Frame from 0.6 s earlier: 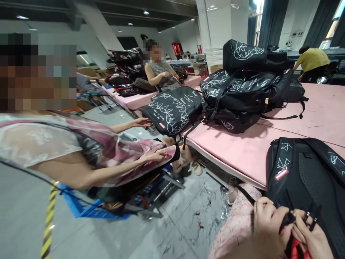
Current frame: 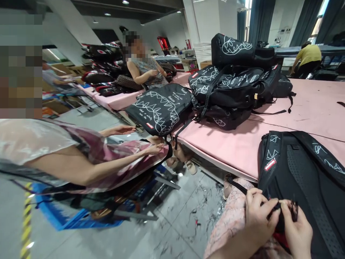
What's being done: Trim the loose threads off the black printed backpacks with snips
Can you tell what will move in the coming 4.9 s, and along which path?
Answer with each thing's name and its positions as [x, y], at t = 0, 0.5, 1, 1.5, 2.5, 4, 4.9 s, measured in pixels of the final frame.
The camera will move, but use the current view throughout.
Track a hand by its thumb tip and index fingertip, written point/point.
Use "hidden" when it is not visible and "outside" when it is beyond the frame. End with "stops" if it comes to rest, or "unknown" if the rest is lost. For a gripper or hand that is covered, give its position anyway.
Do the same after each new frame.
black printed backpack: [302, 183] [312, 184] [316, 183] [313, 182] [317, 183] stops
thread snips with red ribbon: [294, 210] [295, 206] [281, 200] [282, 201] [282, 202] [290, 214] [293, 211]
left hand: [276, 210]/[280, 202] [270, 197]/[270, 191] [273, 199]/[271, 191] [275, 200]/[275, 193] [269, 204]/[271, 202] [269, 207]/[274, 209] [271, 208]/[277, 211]
right hand: [281, 205]/[281, 204] [291, 203]/[287, 197] [287, 205]/[282, 197] [288, 206]/[284, 199] [273, 203]/[271, 194] [288, 211]/[285, 217] [293, 212]/[290, 212]

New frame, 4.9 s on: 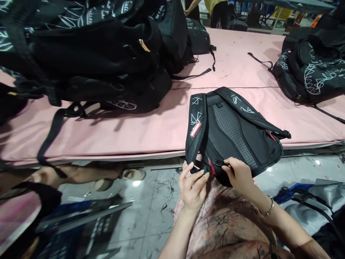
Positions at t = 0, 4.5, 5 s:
black printed backpack: [234, 132] [222, 140] [224, 138]
thread snips with red ribbon: [224, 165] [256, 173] [242, 185]
left hand: [206, 176]/[209, 177] [179, 176]/[174, 166] [175, 180]/[176, 180]
right hand: [224, 166]/[223, 167] [248, 174]/[247, 176] [234, 185]/[233, 188]

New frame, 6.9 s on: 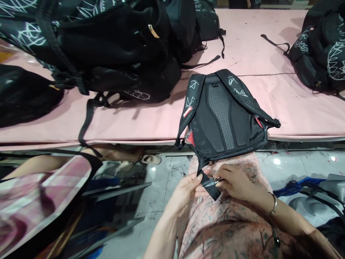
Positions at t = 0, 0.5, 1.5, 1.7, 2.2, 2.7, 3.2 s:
black printed backpack: [224, 117] [224, 118] [223, 118] [223, 117] [218, 117] [213, 121] [211, 131]
thread snips with red ribbon: [215, 181] [229, 182] [224, 166] [222, 170] [282, 120] [275, 139] [243, 166]
left hand: [206, 177]/[211, 172] [215, 176]/[218, 175] [209, 174]/[207, 170] [212, 176]/[208, 172] [222, 162]/[222, 148] [198, 156]/[209, 143] [222, 161]/[224, 152]
right hand: [221, 181]/[214, 180] [219, 181]/[219, 180] [225, 169]/[221, 163] [223, 171]/[219, 169] [272, 122]/[277, 113] [257, 145]/[256, 138] [225, 175]/[232, 166]

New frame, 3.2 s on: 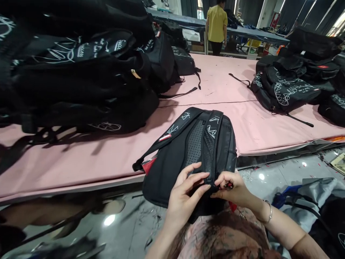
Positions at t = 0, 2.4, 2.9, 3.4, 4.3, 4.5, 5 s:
black printed backpack: [193, 157] [217, 146] [214, 140] [205, 154] [194, 158] stops
thread snips with red ribbon: [226, 186] [233, 174] [225, 186] [218, 197] [220, 172] stops
right hand: [210, 199]/[216, 188] [230, 184]/[231, 173] [218, 196]/[223, 194] [219, 197]/[218, 184] [225, 175]/[222, 174] stops

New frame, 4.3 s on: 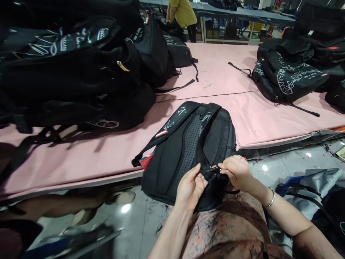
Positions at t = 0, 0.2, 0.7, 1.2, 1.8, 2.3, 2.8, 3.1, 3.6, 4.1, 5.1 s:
black printed backpack: [190, 153] [190, 153] [189, 154] [188, 154] [189, 154] [189, 154] [188, 154] [189, 152] [193, 156] [195, 156] [196, 158]
thread snips with red ribbon: [217, 168] [220, 169] [218, 169] [221, 167] [218, 168] [223, 175] [226, 174] [223, 173] [219, 184] [221, 186] [225, 182]
left hand: [201, 166]/[205, 167] [201, 166]/[202, 168] [202, 166]/[202, 168] [203, 164]/[203, 165] [203, 165]/[201, 168] [196, 162]/[200, 162] [198, 162]/[193, 161] [211, 180]/[211, 172] [206, 186]/[211, 182] [208, 188]/[209, 188] [208, 184]/[211, 180]
right hand: [221, 171]/[219, 169] [222, 172]/[219, 169] [221, 171]/[217, 170] [222, 167]/[219, 166] [219, 169]/[216, 169] [214, 185]/[215, 171] [211, 185]/[218, 180] [209, 181]/[215, 181] [211, 189]/[211, 186] [214, 191]/[214, 185] [217, 186]/[221, 179]

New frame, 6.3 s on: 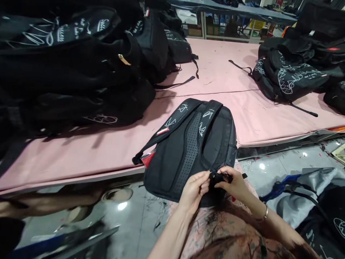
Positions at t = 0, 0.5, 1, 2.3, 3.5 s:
black printed backpack: [191, 150] [194, 154] [197, 160] [195, 149] [194, 149]
thread snips with red ribbon: [225, 177] [226, 172] [226, 174] [226, 158] [228, 173]
left hand: [212, 172]/[209, 180] [213, 183]/[215, 177] [208, 187]/[209, 173] [217, 176]/[212, 168] [215, 175]/[209, 165]
right hand: [215, 182]/[217, 177] [216, 177]/[218, 177] [216, 183]/[219, 176] [219, 163]/[221, 168] [225, 177]/[222, 174]

